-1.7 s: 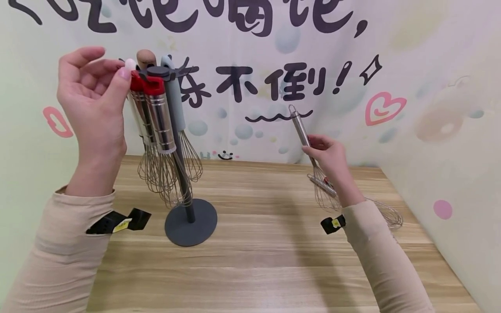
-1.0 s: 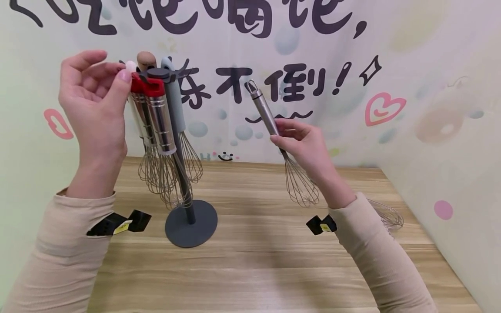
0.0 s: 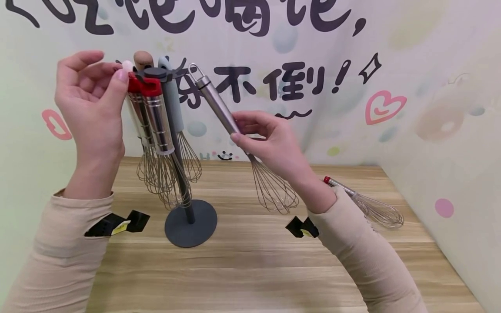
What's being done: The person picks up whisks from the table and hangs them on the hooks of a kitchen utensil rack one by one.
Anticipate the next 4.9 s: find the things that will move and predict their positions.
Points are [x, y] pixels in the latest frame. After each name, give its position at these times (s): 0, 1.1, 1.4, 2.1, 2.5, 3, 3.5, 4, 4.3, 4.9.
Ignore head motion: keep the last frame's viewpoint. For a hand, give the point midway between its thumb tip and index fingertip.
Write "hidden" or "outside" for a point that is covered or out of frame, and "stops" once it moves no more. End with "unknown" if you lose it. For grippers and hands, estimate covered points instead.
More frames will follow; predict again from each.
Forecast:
large steel whisk: [242, 141] [216, 149] [214, 149] [202, 151] [197, 149] [189, 149] [177, 149] stops
left hand: [116, 62] [117, 67] [118, 68] [119, 68] [119, 68] [119, 67] [120, 68] [110, 65] [94, 61] [131, 69]
right hand: [231, 127] [209, 136] [207, 137] [201, 140] [197, 142] [192, 143] [193, 145] [207, 145] [223, 142] [245, 141]

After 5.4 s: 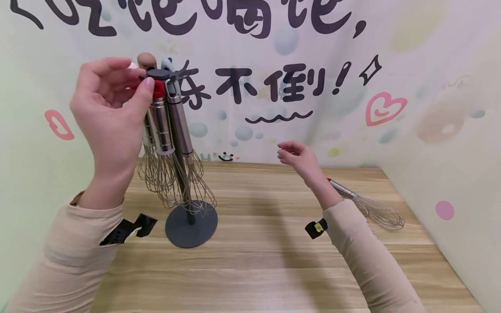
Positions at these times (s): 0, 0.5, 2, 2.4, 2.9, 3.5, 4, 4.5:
small steel whisk: [338, 196] [338, 196] [337, 196] [336, 196] [328, 189] [296, 159] [272, 146] [264, 140]
dark gray utensil rack: [178, 163] [177, 163] [176, 162] [175, 163] [173, 164] [171, 164] [164, 163] [163, 163]
left hand: [140, 71] [133, 72] [125, 71] [124, 72] [120, 73] [113, 73] [93, 70] [91, 70]
right hand: [278, 149] [319, 167] [327, 194] [327, 195] [318, 180] [290, 156] [266, 145] [253, 140]

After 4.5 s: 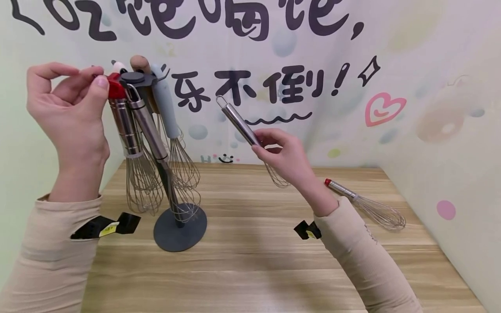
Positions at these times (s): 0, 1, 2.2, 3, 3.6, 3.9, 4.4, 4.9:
small steel whisk: [255, 143] [226, 133] [201, 135] [196, 135] [193, 139] [191, 142] [183, 143] [177, 144]
right hand: [252, 142] [225, 133] [200, 134] [195, 135] [193, 138] [190, 140] [184, 145] [179, 150]

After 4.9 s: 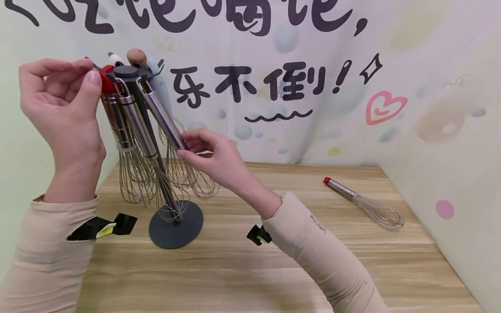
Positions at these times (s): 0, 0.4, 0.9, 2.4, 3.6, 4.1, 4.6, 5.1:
small steel whisk: [178, 141] [175, 140] [170, 140] [157, 142] stops
right hand: [179, 147] [177, 149] [174, 149] [277, 155] [339, 186] [342, 189] stops

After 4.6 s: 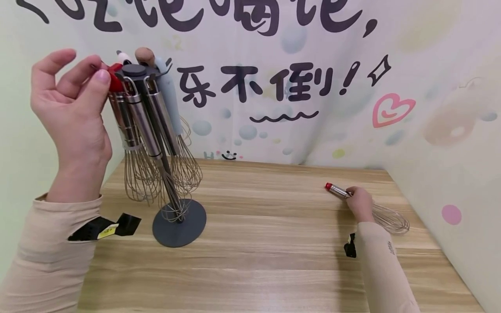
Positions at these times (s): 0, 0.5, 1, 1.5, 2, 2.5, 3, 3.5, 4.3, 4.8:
steel whisk with red cap: [366, 206] [366, 206] [357, 194] [338, 170] [316, 159] [279, 162] [258, 159] [240, 155] [233, 142] [226, 133]
left hand: [94, 64] [94, 64] [93, 64] [92, 63] [92, 64] [89, 62] [86, 60] stops
right hand: [347, 195] [348, 195] [342, 181] [332, 159] [308, 145] [271, 147] [250, 146] [231, 139] [219, 122] [215, 111]

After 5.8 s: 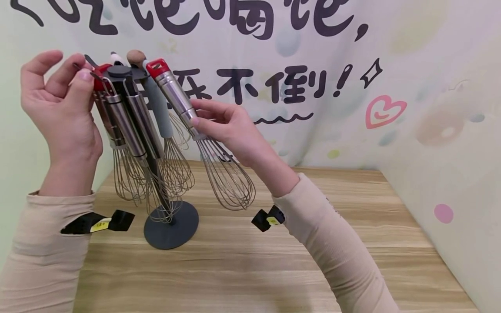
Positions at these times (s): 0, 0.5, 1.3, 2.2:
steel whisk with red cap: [199, 134] [195, 136] [176, 140] [176, 140]
right hand: [191, 114] [187, 118] [174, 123] [179, 121]

